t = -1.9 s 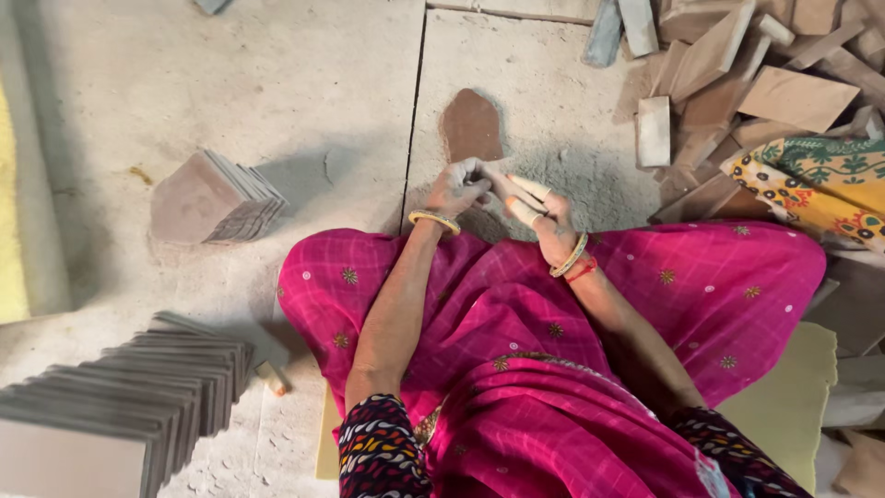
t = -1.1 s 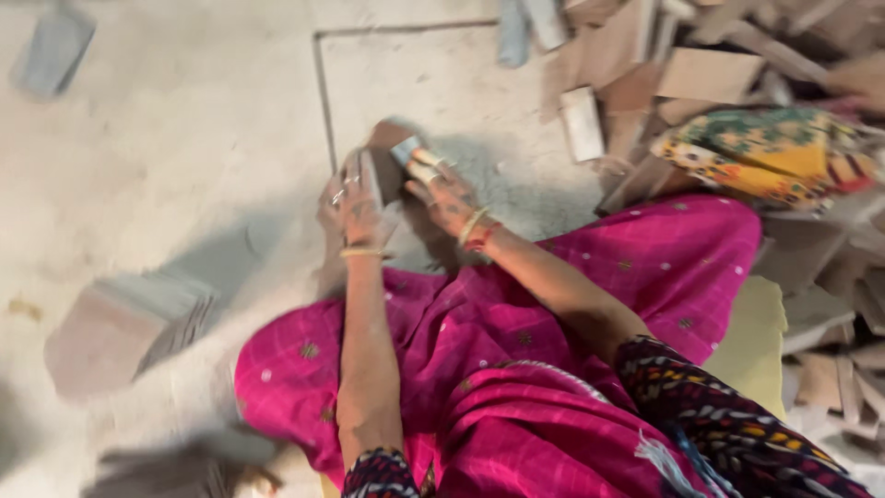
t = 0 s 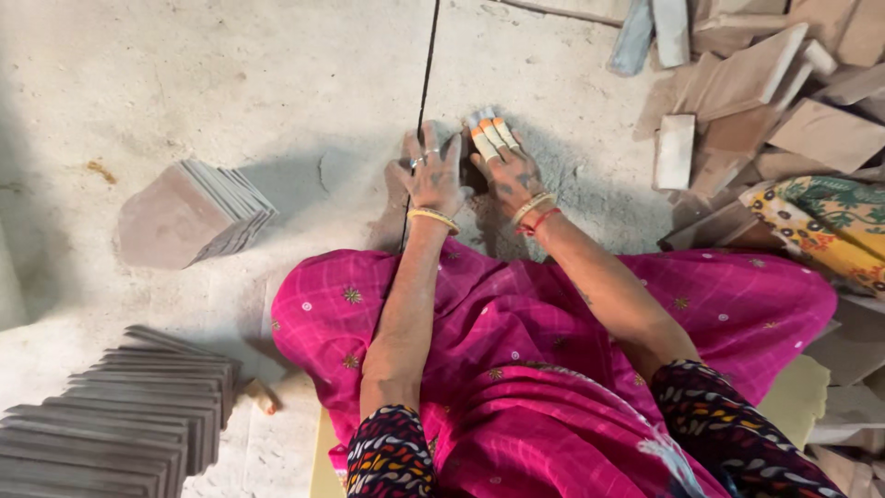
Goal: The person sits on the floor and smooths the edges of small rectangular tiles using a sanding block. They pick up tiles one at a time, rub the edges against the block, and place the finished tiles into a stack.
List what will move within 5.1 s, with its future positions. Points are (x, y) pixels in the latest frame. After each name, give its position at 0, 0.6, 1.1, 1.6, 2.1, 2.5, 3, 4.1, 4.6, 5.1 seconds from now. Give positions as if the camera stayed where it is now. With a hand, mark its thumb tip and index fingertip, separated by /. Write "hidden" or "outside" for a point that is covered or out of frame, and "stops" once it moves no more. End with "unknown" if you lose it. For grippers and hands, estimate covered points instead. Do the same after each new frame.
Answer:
blue-grey sanding block: (488, 127) (493, 153) (483, 155) (470, 126) (502, 143) (501, 159) (509, 161) (469, 182) (475, 145) (503, 143)
left hand: (456, 183)/(456, 139) (463, 187)/(456, 138) (451, 182)/(429, 121) (467, 198)/(420, 132) (472, 207)/(453, 138) (461, 205)/(452, 140) (471, 208)/(453, 147) (444, 185)/(423, 128) (447, 190)/(425, 138) (471, 212)/(454, 146)
right hand: (480, 168)/(474, 145) (491, 176)/(481, 151) (480, 180)/(472, 158) (480, 169)/(465, 155) (496, 173)/(494, 143) (495, 178)/(493, 153) (503, 181)/(501, 158) (482, 188)/(469, 172) (476, 172)/(463, 155) (495, 173)/(501, 147)

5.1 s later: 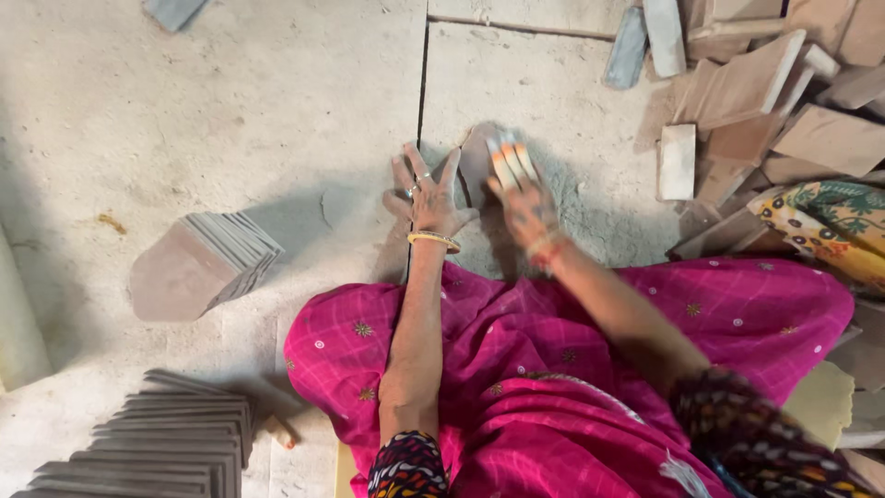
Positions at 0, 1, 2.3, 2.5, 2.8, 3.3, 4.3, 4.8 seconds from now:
blue-grey sanding block: (503, 149) (487, 143) (503, 151) (498, 185) (510, 162) (487, 190) (466, 155) (492, 157)
left hand: (477, 220)/(455, 155) (437, 178)/(432, 148) (477, 220)/(433, 148) (463, 203)/(438, 143) (461, 207)/(444, 148) (441, 182)/(429, 143) (440, 162)/(417, 126) (438, 163)/(421, 130)
right hand: (498, 180)/(502, 154) (483, 165)/(478, 146) (501, 193)/(499, 174) (491, 202)/(493, 176) (505, 189)/(505, 166) (493, 222)/(486, 202) (482, 198)/(467, 183) (493, 189)/(483, 173)

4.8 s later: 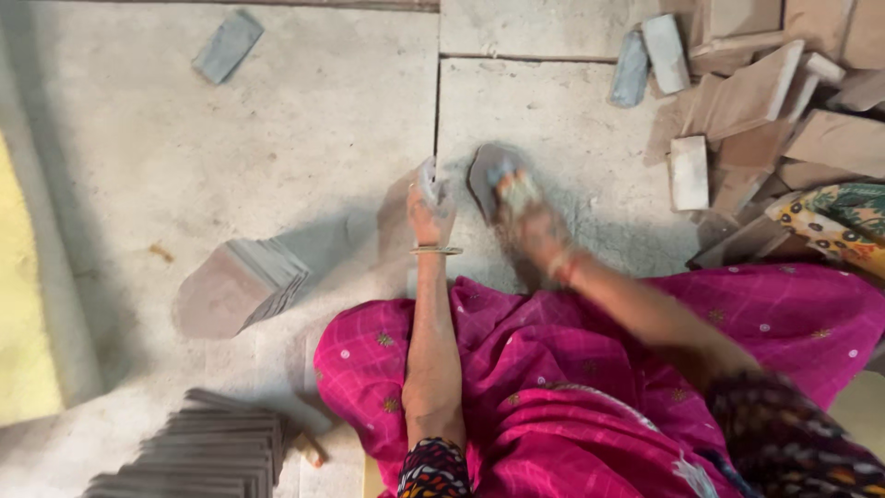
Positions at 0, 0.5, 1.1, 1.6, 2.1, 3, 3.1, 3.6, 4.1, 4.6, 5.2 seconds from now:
brown arch-shaped tile: (495, 181) (495, 181) (510, 199) (519, 217) stops
blue-grey sanding block: (505, 177) (515, 234) (529, 233) (505, 190) (492, 172) (526, 175) (529, 175) (534, 198) (536, 169) (500, 222) (497, 194)
left hand: (453, 185)/(436, 156) (440, 206)/(457, 149) (485, 212)/(459, 162) (495, 235)/(476, 229) (493, 233)/(474, 213) (498, 240)/(481, 241) (496, 240)/(478, 239) (500, 242)/(480, 238) (505, 241)/(481, 230) (454, 223)/(437, 216) (451, 221)/(428, 194)
right hand: (507, 207)/(497, 192) (525, 266)/(515, 248) (530, 249)/(529, 228) (518, 229)/(500, 218) (518, 215)/(496, 208) (531, 224)/(522, 215) (524, 218)/(525, 194) (527, 227)/(523, 205) (535, 226)/(529, 203) (516, 230)/(494, 210) (520, 218)/(498, 202)

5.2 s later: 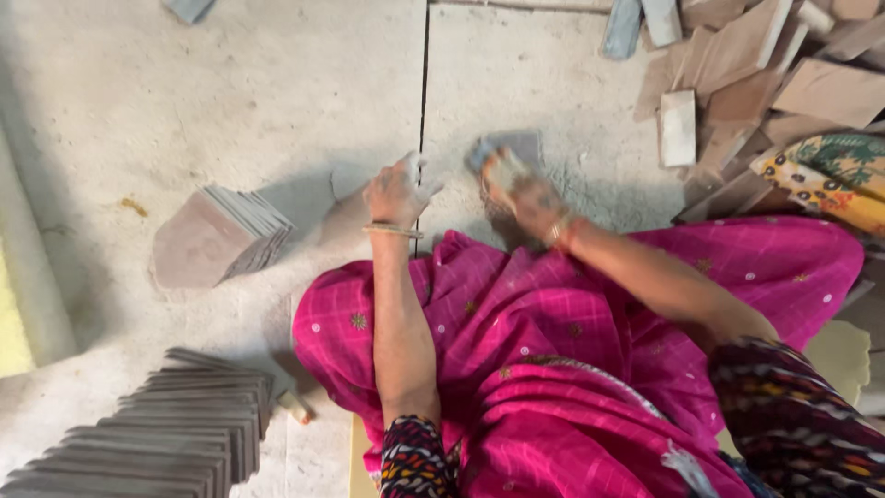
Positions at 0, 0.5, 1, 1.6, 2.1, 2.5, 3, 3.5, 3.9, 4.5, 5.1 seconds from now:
brown arch-shaped tile: (512, 163) (512, 163) (512, 163) (506, 192) (519, 213) (492, 191) (516, 195) (503, 201) (500, 201) (502, 199) (533, 210)
blue-grey sanding block: (487, 156) (487, 164) (506, 144) (506, 168) (495, 158) (497, 159) (473, 176) (493, 158) (492, 155) (476, 174) (519, 154)
left hand: (440, 183)/(417, 156) (436, 146)/(420, 128) (479, 134)/(471, 117) (492, 145)/(476, 156) (459, 142)/(499, 133) (420, 159)/(463, 142) (430, 161)/(470, 147) (425, 166)/(474, 150) (424, 167)/(475, 153) (433, 159)/(468, 159) (514, 191)/(513, 170)
right hand: (509, 181)/(487, 164) (495, 189)/(478, 167) (521, 192)/(507, 173) (515, 199)/(506, 172) (509, 202)/(501, 168) (483, 221)/(489, 187) (475, 218)/(471, 193) (481, 214)/(476, 190) (474, 205)/(472, 185) (476, 207)/(487, 188) (532, 165)/(530, 154)

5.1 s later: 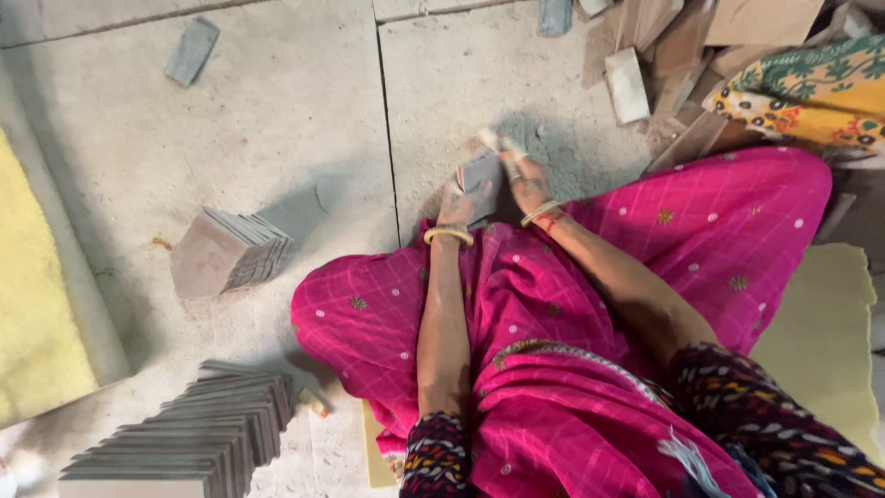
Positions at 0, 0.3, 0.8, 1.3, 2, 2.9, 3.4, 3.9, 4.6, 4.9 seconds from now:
brown arch-shaped tile: (478, 183) (478, 187) (478, 184) (486, 179) (486, 172) (495, 155) (496, 169) (483, 159) (500, 154) (496, 168)
blue-grey sanding block: (491, 142) (501, 151) (486, 154) (499, 149) (533, 148) (511, 138) (508, 152) (552, 129) (483, 154) (491, 148)
left hand: (492, 178)/(490, 160) (486, 197)/(486, 173) (485, 194)/(477, 176) (496, 189)/(484, 176) (493, 182)/(489, 168) (516, 170)/(506, 157) (511, 187)/(511, 173) (495, 165)/(491, 146) (509, 165)/(506, 166) (513, 167)/(512, 149)
right hand: (503, 150)/(502, 141) (528, 179)/(513, 155) (522, 184)/(503, 164) (525, 177)/(516, 156) (568, 182)/(552, 159) (545, 170)/(530, 157) (531, 181)/(514, 164) (593, 165)/(574, 141) (525, 184)/(511, 168) (531, 177)/(522, 163)

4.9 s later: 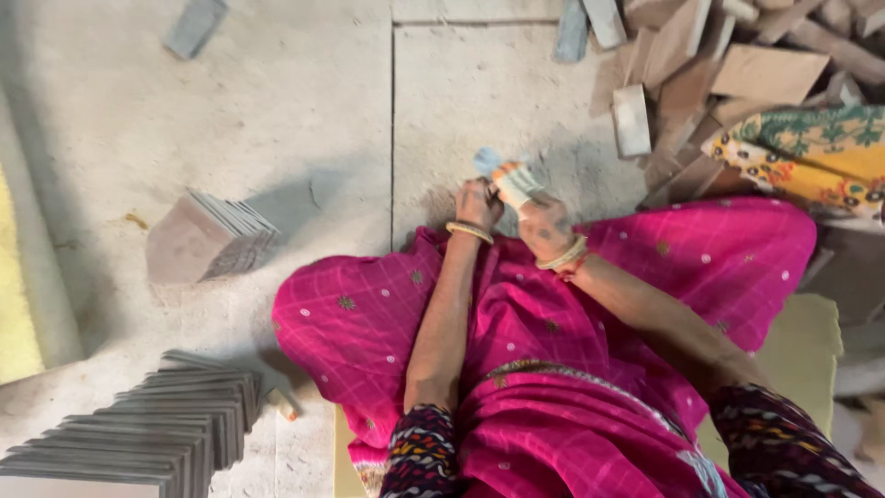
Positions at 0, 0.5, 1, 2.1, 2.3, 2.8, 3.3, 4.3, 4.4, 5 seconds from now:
brown arch-shaped tile: (494, 185) (491, 184) (496, 169) (480, 204) (476, 207) (487, 211) (481, 208) (495, 218) stops
blue-grey sanding block: (491, 165) (497, 151) (541, 155) (491, 187) (499, 199) (491, 175) (487, 172) (484, 171) (486, 155) (488, 177)
left hand: (510, 186)/(512, 169) (504, 190)/(500, 173) (509, 175)/(501, 160) (491, 207)/(488, 185) (486, 206)/(484, 178) (490, 228)/(484, 208) (492, 212)/(488, 204) (504, 222)/(497, 219) (504, 223)/(498, 222) (505, 221)/(500, 214)
right hand: (527, 198)/(520, 183) (522, 193)/(515, 179) (564, 177)/(548, 151) (493, 212)/(491, 190) (491, 205)/(498, 168) (496, 187)/(501, 164) (496, 181)/(504, 163) (491, 183)/(499, 160) (499, 184)/(498, 172) (491, 188)/(497, 172)

